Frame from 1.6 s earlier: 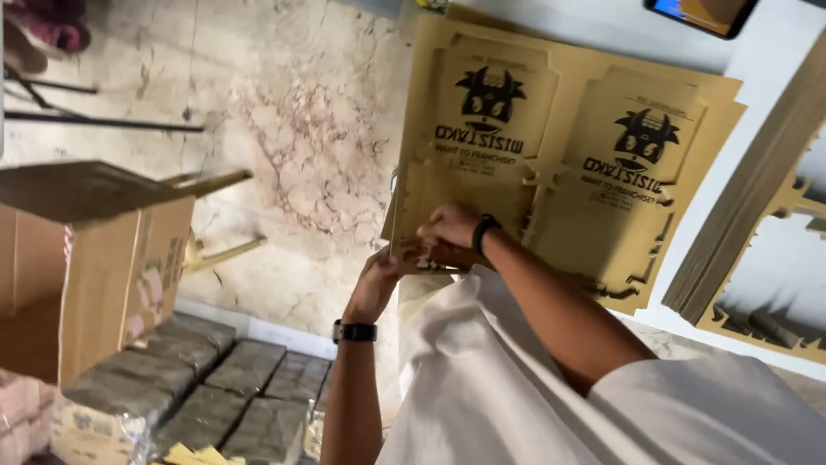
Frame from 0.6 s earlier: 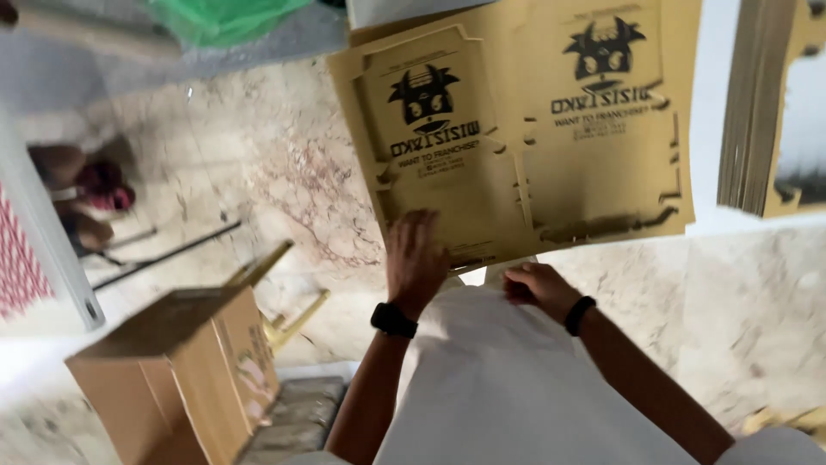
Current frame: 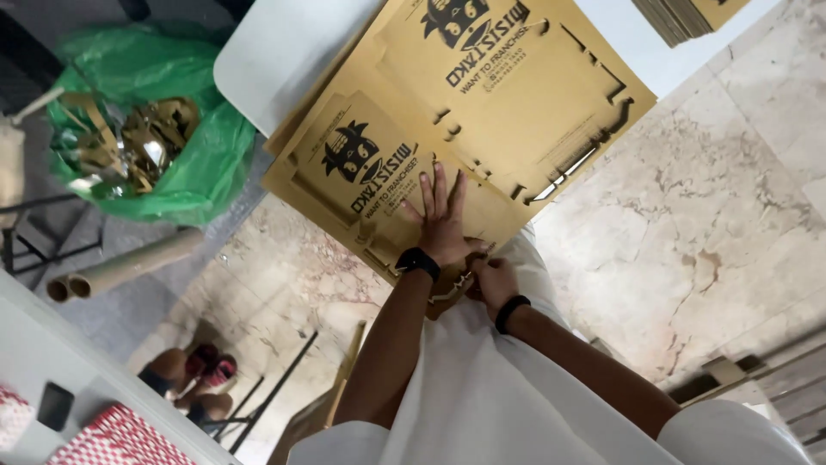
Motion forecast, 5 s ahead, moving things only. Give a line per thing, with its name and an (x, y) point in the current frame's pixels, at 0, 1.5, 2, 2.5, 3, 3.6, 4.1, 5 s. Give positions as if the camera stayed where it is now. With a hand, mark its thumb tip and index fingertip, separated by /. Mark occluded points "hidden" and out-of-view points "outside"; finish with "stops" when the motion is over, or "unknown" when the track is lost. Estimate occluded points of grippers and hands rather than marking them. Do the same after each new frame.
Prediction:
brown cardboard cut-out border frames: (458, 136) (455, 142) (464, 146) (453, 138) (451, 147) (456, 152) stops
left hand: (485, 244)/(460, 173) (483, 255)/(460, 175) (485, 257)/(459, 176) (474, 254)/(459, 172) (471, 233)/(450, 184) (501, 247)/(441, 172) (490, 240)/(443, 174) (483, 242)/(446, 174)
right hand: (469, 265)/(467, 271) (493, 260)/(489, 271) (502, 266)/(497, 280) (510, 249)/(504, 257) (505, 240)/(504, 248) (511, 210)/(495, 240) (506, 229)/(505, 265) (477, 246)/(494, 259)

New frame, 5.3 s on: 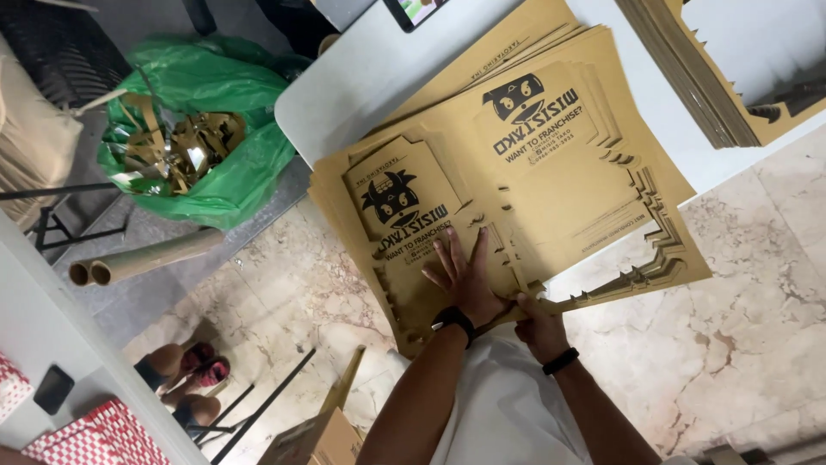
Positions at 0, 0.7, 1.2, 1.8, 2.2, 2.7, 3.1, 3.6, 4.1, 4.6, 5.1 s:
stack of printed brown die-cut sheets: (501, 200) (501, 196) (508, 195) (519, 196) (509, 190) (494, 207) stops
brown cardboard cut-out border frames: (503, 207) (507, 199) (513, 194) (536, 193) (523, 190) (514, 205) (501, 223) (489, 226) (501, 221) (496, 227) (503, 222)
left hand: (506, 292)/(482, 226) (483, 303)/(487, 228) (495, 294)/(488, 229) (513, 300)/(487, 227) (498, 301)/(479, 227) (392, 239)/(390, 213) (405, 240)/(396, 207) (375, 271)/(362, 242) (384, 264)/(369, 229) (377, 274)/(367, 231) (377, 292)/(372, 234)
right hand: (515, 294)/(526, 311) (526, 288)/(531, 294) (535, 284)/(524, 293) (555, 280)/(549, 294) (551, 277)/(536, 291) (546, 283)/(531, 294) (543, 283)/(528, 298) (540, 282)/(530, 295) (539, 289)/(531, 299) (594, 318)/(633, 313) (641, 194)/(622, 154)

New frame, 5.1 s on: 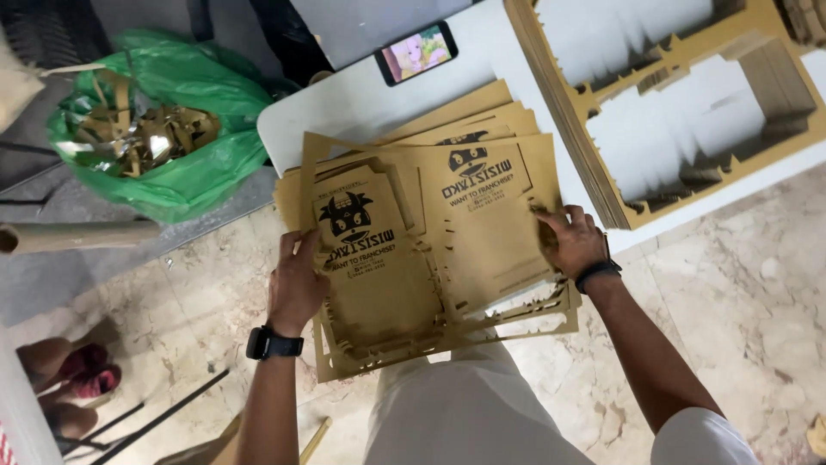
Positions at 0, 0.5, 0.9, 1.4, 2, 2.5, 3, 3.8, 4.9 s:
brown cardboard cut-out border frames: (436, 245) (437, 243) (444, 261) (460, 247) (438, 241) (435, 240) (434, 242) (433, 241) (430, 234)
left hand: (316, 281)/(323, 229) (323, 291)/(347, 234) (339, 320)/(381, 259) (312, 356)/(295, 300) (330, 307)/(309, 285) (335, 302)/(309, 276) (335, 307)/(315, 283) (336, 306)/(315, 280) (315, 287)/(311, 255)
right hand: (548, 248)/(537, 213) (566, 248)/(563, 222) (592, 282)/(581, 255) (643, 261)/(627, 222) (549, 212)/(538, 187) (551, 207)/(543, 183) (544, 214)/(532, 189) (546, 207)/(541, 179) (559, 209)/(544, 186)

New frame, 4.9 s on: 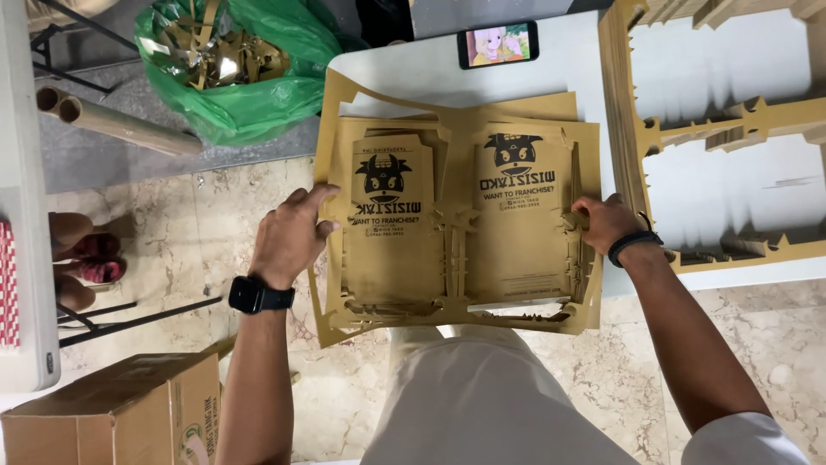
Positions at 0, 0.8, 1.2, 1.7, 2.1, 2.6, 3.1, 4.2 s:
left hand: (333, 228)/(339, 197) (366, 238)/(353, 192) (348, 239)/(354, 198) (336, 234)/(356, 197) (336, 224)/(356, 196) (339, 210)/(354, 201) (338, 220)/(352, 214) (336, 228)/(349, 224)
right hand: (585, 235)/(577, 209) (573, 235)/(571, 219) (579, 235)/(574, 220) (572, 243)/(572, 214) stops

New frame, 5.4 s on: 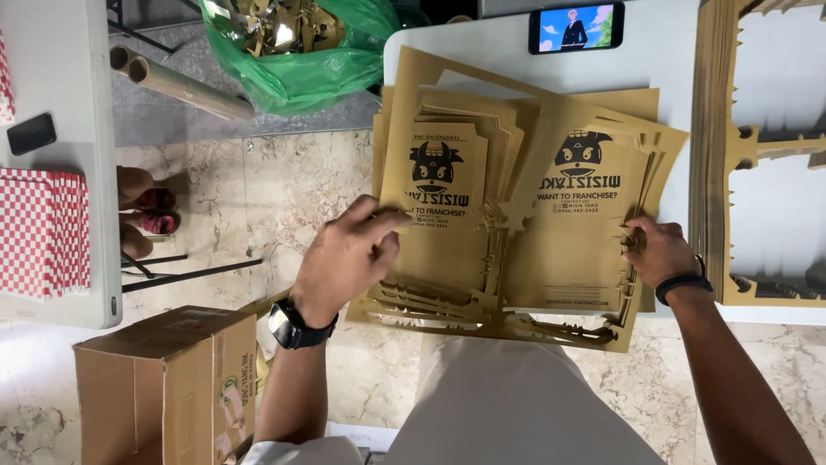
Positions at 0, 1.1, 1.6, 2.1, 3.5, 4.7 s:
left hand: (389, 231)/(410, 223) (387, 196)/(400, 190) (383, 186)/(394, 191) (388, 189)/(400, 177) (374, 198)/(403, 175) (363, 182)/(404, 164)

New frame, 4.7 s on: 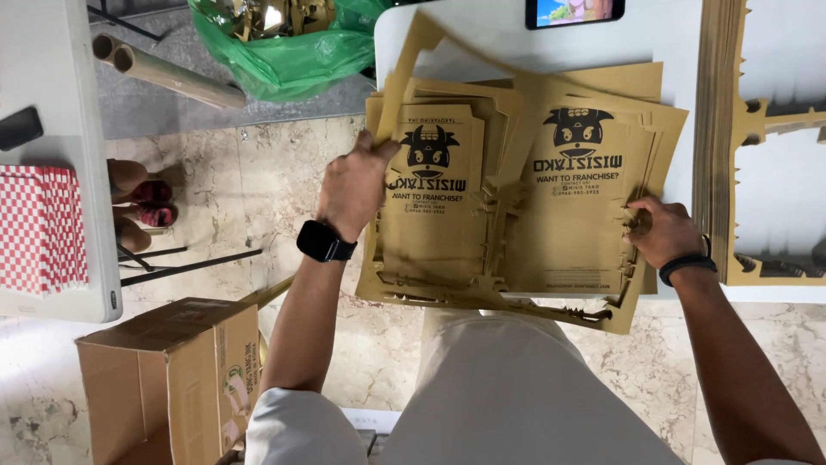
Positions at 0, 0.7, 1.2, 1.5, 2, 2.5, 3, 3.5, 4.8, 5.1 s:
left hand: (356, 169)/(398, 150) (372, 198)/(396, 168) (381, 189)/(398, 164) (384, 193)/(398, 164) (373, 202)/(395, 158) (391, 193)/(400, 158) (389, 198)/(399, 169) (370, 196)/(394, 167) (368, 201)/(396, 162) (385, 182)/(395, 148)

